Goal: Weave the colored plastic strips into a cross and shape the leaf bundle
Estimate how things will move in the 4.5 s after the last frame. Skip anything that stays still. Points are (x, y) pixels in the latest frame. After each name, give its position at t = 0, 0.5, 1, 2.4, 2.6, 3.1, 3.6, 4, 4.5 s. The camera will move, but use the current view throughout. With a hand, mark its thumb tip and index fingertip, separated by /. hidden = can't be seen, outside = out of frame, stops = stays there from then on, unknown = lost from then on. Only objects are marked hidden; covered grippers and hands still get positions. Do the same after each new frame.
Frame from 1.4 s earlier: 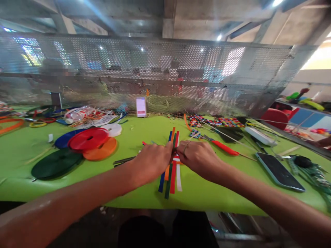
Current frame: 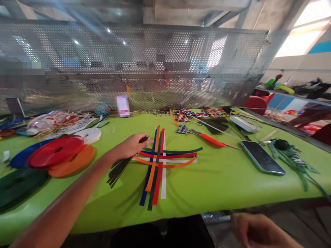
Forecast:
dark green leaf bundle with pale stem: (122, 165) (122, 160) (141, 149) (175, 132) (174, 132) (175, 132) (175, 129) stops
left hand: (153, 141)/(145, 145) (143, 125)/(135, 135) (151, 114)/(145, 123) (167, 140)/(162, 139) (168, 141)/(162, 139) (170, 145)/(163, 139) (169, 143)/(165, 141) stops

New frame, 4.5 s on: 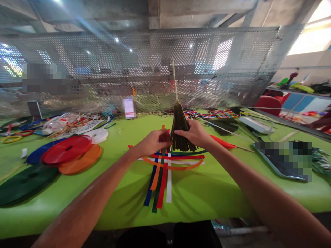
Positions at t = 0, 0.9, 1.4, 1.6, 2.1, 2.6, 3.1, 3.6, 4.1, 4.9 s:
dark green leaf bundle with pale stem: (180, 127) (183, 126) (184, 126) (184, 127) (183, 128) (183, 127) (187, 126) (190, 129) stops
left hand: (173, 145)/(171, 141) (171, 149)/(171, 141) (172, 152)/(171, 141) (172, 153)/(172, 142) (170, 153)/(169, 143) (167, 150)/(171, 143) (172, 148)/(177, 129) (177, 140)/(182, 138) stops
right hand: (175, 132)/(176, 131) (176, 129)/(179, 129) (177, 129)/(179, 128) (176, 130)/(180, 129) (175, 131)/(179, 130) (176, 131)/(179, 130) (181, 126)/(183, 123) (184, 125)/(185, 123) stops

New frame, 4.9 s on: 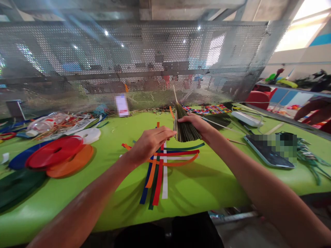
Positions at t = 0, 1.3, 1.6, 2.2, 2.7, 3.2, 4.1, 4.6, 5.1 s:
dark green leaf bundle with pale stem: (184, 125) (185, 124) (185, 124) (184, 124) (183, 123) (182, 125) (180, 128) (172, 131) (172, 132)
left hand: (169, 138)/(178, 134) (169, 139)/(177, 136) (171, 138)/(176, 135) (170, 138)/(175, 136) (167, 135)/(171, 133) (159, 127)/(161, 128) (155, 120)/(155, 123) (165, 132)/(164, 132) (164, 134)/(161, 135)
right hand: (178, 121)/(179, 121) (179, 120)/(180, 119) (178, 120)/(180, 117) (178, 121)/(181, 119) (178, 121)/(181, 118) (176, 124)/(179, 120) (173, 130)/(175, 126) (168, 139)/(167, 135) (169, 140)/(169, 137)

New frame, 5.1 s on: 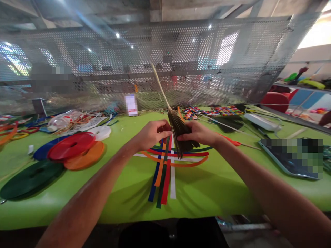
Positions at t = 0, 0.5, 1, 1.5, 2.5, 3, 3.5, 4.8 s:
dark green leaf bundle with pale stem: (181, 132) (181, 136) (181, 137) (182, 138) (196, 131) (217, 105) (213, 117) (206, 120)
left hand: (173, 133)/(170, 134) (175, 134)/(174, 134) (176, 139)/(172, 140) (174, 143)/(173, 142) (155, 144)/(153, 146) (145, 123)/(146, 123) (155, 142)/(157, 141) (156, 157)/(157, 151)
right hand: (178, 140)/(178, 136) (177, 143)/(178, 140) (180, 147)/(179, 143) (184, 149)/(186, 145) (199, 138)/(194, 137) (214, 99)/(216, 104) (199, 117)/(207, 121) (175, 170)/(177, 170)

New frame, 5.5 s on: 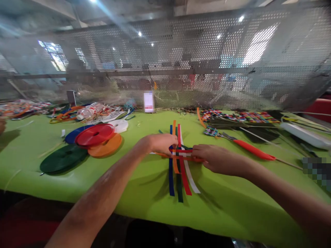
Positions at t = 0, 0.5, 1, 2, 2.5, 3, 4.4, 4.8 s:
woven cross of colored plastic strips: (178, 152) (179, 151) (178, 151) (175, 146) (174, 146) (174, 147) (174, 145) (173, 143)
left hand: (171, 156)/(174, 151) (177, 157)/(174, 154) (175, 157)/(175, 154) (176, 146)/(180, 144) (176, 146)/(177, 142) (179, 147)/(176, 145) (163, 151)/(172, 141) (164, 150)/(171, 142)
right hand: (205, 160)/(191, 161) (202, 152)/(196, 153) (194, 142)/(194, 144) (197, 139)/(197, 141) (195, 146)/(190, 147) (182, 154)/(180, 147) (185, 150)/(178, 139) (183, 149)/(177, 137)

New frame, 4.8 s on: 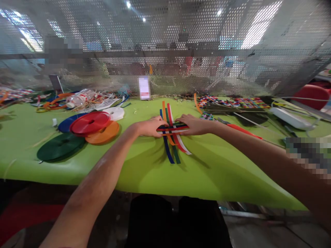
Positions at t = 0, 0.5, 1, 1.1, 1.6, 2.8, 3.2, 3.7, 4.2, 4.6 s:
woven cross of colored plastic strips: (170, 129) (172, 118) (180, 101) (180, 118) (174, 148) (170, 147) (171, 148) (175, 150) stops
left hand: (161, 135)/(168, 128) (158, 124)/(169, 106) (160, 99)/(174, 82) (158, 112)/(171, 103) (154, 159)/(164, 148) (146, 159)/(144, 145) (150, 164)/(151, 149) (161, 170)/(167, 155) (160, 162)/(158, 146) (160, 162)/(160, 146)
right hand: (179, 134)/(174, 123) (185, 122)/(181, 115) (196, 100)/(196, 104) (195, 111)/(196, 117) (193, 147)/(190, 148) (187, 130)/(184, 125) (189, 130)/(183, 129) (190, 127)/(182, 123) (193, 129)/(186, 127) (193, 130)/(188, 127)

